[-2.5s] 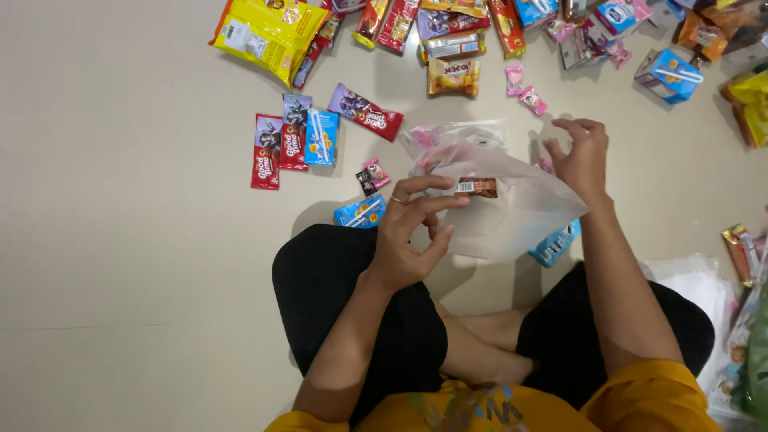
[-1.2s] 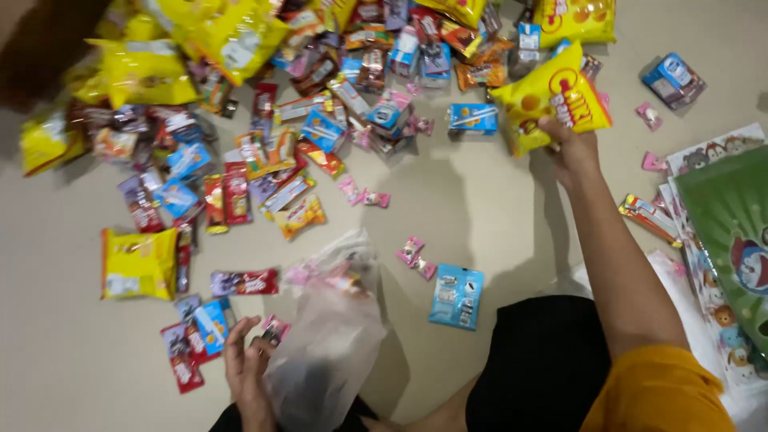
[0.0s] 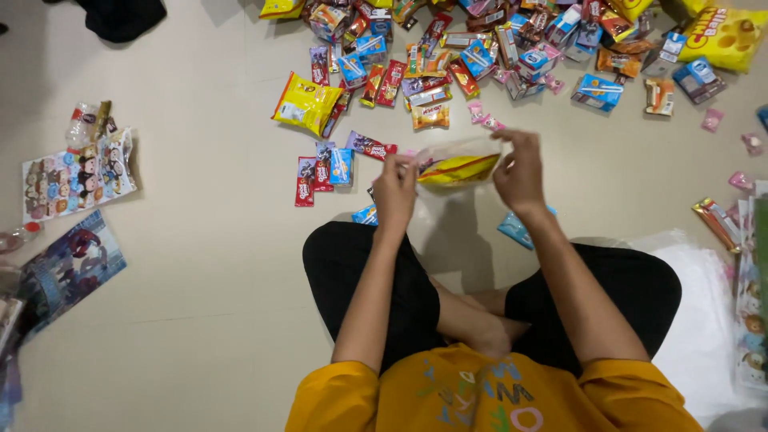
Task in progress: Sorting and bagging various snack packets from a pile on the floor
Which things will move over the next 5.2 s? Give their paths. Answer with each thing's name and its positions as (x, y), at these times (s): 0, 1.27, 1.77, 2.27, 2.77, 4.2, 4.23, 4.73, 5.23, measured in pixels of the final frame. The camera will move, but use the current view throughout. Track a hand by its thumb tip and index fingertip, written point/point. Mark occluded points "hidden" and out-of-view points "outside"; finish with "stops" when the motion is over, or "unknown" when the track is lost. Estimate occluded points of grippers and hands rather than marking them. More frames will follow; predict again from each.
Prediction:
clear plastic bag: (456, 162) hidden outside hidden hidden hidden hidden hidden hidden
yellow Chiki Balls packet: (458, 170) hidden outside hidden hidden hidden hidden hidden hidden
yellow Chiki Balls packet: hidden hidden hidden hidden hidden hidden hidden (468, 125) (483, 153)
yellow Chiki Balls packet: (282, 7) (282, 7) (282, 7) (282, 7) (282, 7) (282, 7) (282, 7) (282, 7) outside
yellow Chiki Balls packet: hidden hidden hidden hidden hidden outside (379, 2) (352, 55) (349, 75)
yellow Chiki Balls packet: hidden hidden hidden hidden hidden outside outside (413, 13) (411, 11)
left hand: (414, 163)/(411, 161) (386, 206)/(386, 193) (418, 212)/(415, 200) (413, 226)/(411, 215) (392, 140)/(373, 115) outside outside (382, 50)/(403, 12) outside

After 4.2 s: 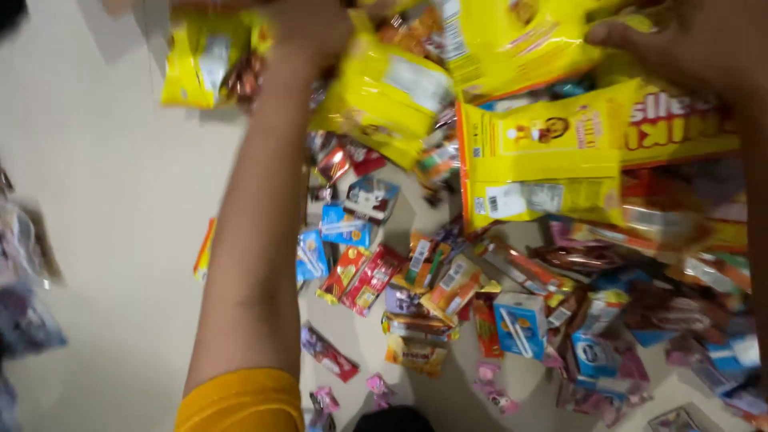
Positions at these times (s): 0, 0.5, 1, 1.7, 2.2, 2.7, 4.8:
yellow Chiki Balls packet: hidden (455, 356) outside stops
yellow Chiki Balls packet: (206, 60) (206, 60) (194, 39) (288, 166) stops
yellow Chiki Balls packet: hidden hidden hidden hidden outside (721, 380) (721, 380)
yellow Chiki Balls packet: hidden hidden hidden hidden (763, 292) (693, 331) (693, 331)
yellow Chiki Balls packet: hidden hidden hidden hidden (595, 288) (571, 328) (567, 319)
yellow Chiki Balls packet: (384, 96) (318, 193) (298, 259) stops
yellow Chiki Balls packet: (546, 158) (415, 201) (377, 239) stops
left hand: (369, 1)/outside (338, 274)/(394, 208) (255, 78)/(205, 33) outside (704, 353)/(735, 309) (686, 414)/(701, 348) unknown

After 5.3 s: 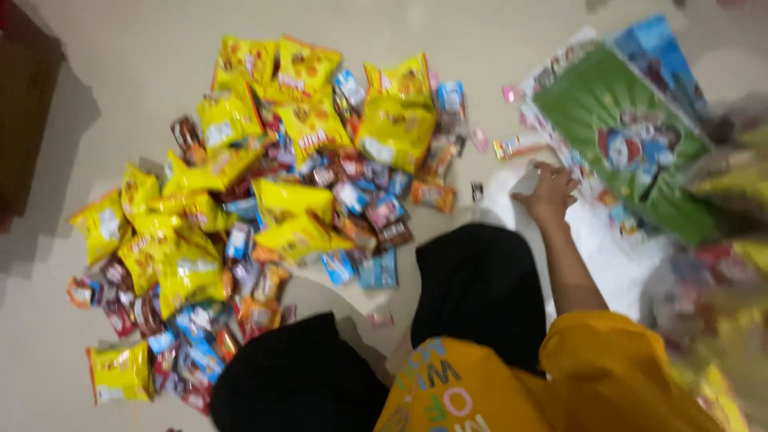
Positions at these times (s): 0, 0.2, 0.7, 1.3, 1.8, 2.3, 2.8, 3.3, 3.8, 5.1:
clear plastic bag: hidden (525, 203) (549, 186) outside outside (217, 401) (275, 323) (253, 316) (263, 313) (279, 321)
small blue and pink milk carton: hidden hidden hidden hidden (334, 267) (334, 267) (334, 267) (334, 267) (349, 300) (302, 327)
right hand: (515, 197)/(536, 168) (537, 211)/(546, 193) (556, 202)/(588, 200) outside outside (286, 375)/(245, 371) (341, 319)/(332, 308) (332, 280)/(341, 254) (363, 313)/(343, 294) (319, 313)/(295, 304)

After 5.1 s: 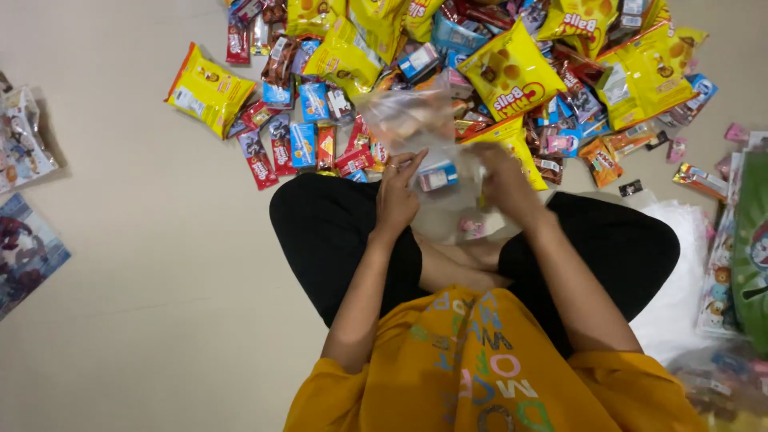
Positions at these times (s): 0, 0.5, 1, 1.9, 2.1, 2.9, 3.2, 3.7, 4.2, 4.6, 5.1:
clear plastic bag: (426, 156) (424, 151) (420, 147) (418, 138) (419, 137) (414, 137) (417, 138) (425, 144) (425, 141) (397, 127) (418, 135)
yellow Chiki Balls packet: (514, 150) (514, 150) (514, 150) (514, 150) (514, 150) (514, 150) (514, 150) (508, 178) (509, 173) (518, 177) (518, 177)
brown chocolate snack packet: hidden hidden (465, 168) (439, 145) (439, 143) (436, 148) (441, 147) (437, 159) (441, 158) hidden hidden
orange wafer bar: hidden hidden hidden hidden hidden (437, 171) (434, 182) (435, 189) (437, 188) (435, 184) (434, 180)
left hand: (408, 192)/(426, 149) (416, 179)/(423, 148) (417, 178)/(418, 144) (415, 169)/(414, 135) (412, 164)/(419, 158) (410, 177)/(414, 141) (412, 178)/(417, 140) (409, 180)/(415, 143) (409, 180)/(417, 145) (401, 172)/(396, 138) (403, 182)/(412, 138)
right hand: (479, 175)/(463, 151) (534, 128)/(542, 127) (457, 179)/(457, 157) (517, 130)/(525, 104) (526, 114)/(557, 88) (447, 175)/(440, 171) (451, 186)/(445, 181) (500, 217)/(494, 175) (465, 217)/(478, 153) (402, 179)/(416, 134) (468, 172)/(465, 138)

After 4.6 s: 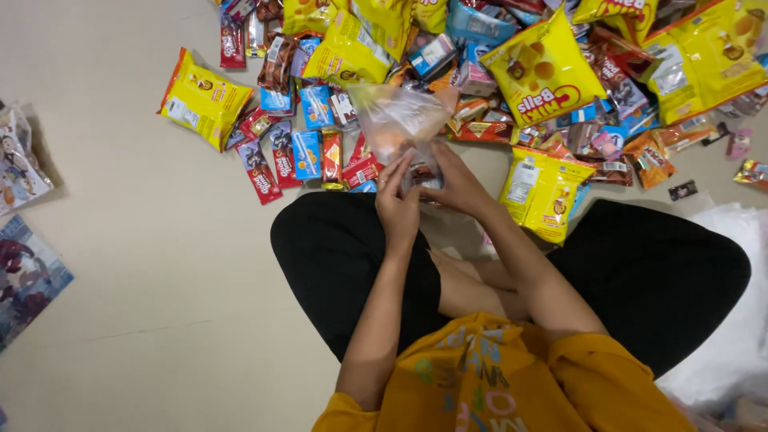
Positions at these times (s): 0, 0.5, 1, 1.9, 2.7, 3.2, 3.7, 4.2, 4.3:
clear plastic bag: (410, 138) (434, 147) (431, 145) (436, 150) (439, 155) (438, 154) (434, 145) (424, 155) (419, 151)
yellow Chiki Balls packet: (544, 70) (544, 70) (544, 70) (568, 91) (508, 109) stops
red cookie packet: hidden hidden hidden hidden hidden (614, 62) (615, 105) (460, 185) (451, 186)
left hand: (416, 190)/(410, 153) (419, 200)/(428, 153) (415, 206)/(432, 159) (424, 207)/(434, 159) (429, 205)/(437, 163) (426, 203)/(439, 162) (425, 202)/(434, 162) (429, 213)/(438, 165) (429, 213)/(434, 166)
right hand: (417, 193)/(431, 143) (491, 186)/(487, 148) (474, 124)/(464, 104) (547, 144)/(536, 135) (576, 90)/(592, 75) (606, 92)/(627, 43) (620, 125)/(632, 94) (491, 178)/(489, 180) (470, 190)/(463, 191)

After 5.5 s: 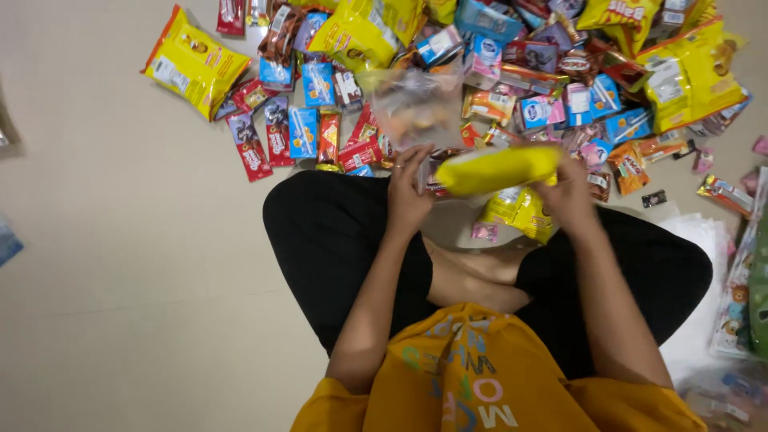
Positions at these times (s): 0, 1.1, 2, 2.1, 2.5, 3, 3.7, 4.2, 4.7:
clear plastic bag: (420, 132) (416, 124) (414, 120) (416, 119) (416, 115) (411, 124) (416, 124) (421, 123) (414, 127)
yellow Chiki Balls packet: (498, 170) (451, 168) (451, 170) (451, 168) (449, 169) (435, 176) (434, 173) (459, 173) (470, 186)
left hand: (425, 195)/(432, 147) (420, 173)/(406, 138) (426, 174)/(411, 138) (424, 170)/(411, 138) (421, 172)/(412, 137) (415, 181)/(403, 142) (421, 185)/(411, 139) (432, 179)/(423, 144) (427, 184)/(422, 137)
right hand: (517, 171)/(525, 150) (526, 175)/(528, 163) (608, 140)/(618, 128) (651, 133)/(664, 133) (674, 167)/(680, 172) (666, 159)/(693, 145) (666, 168)/(664, 170) (457, 154)/(450, 141) (424, 152)/(419, 147)

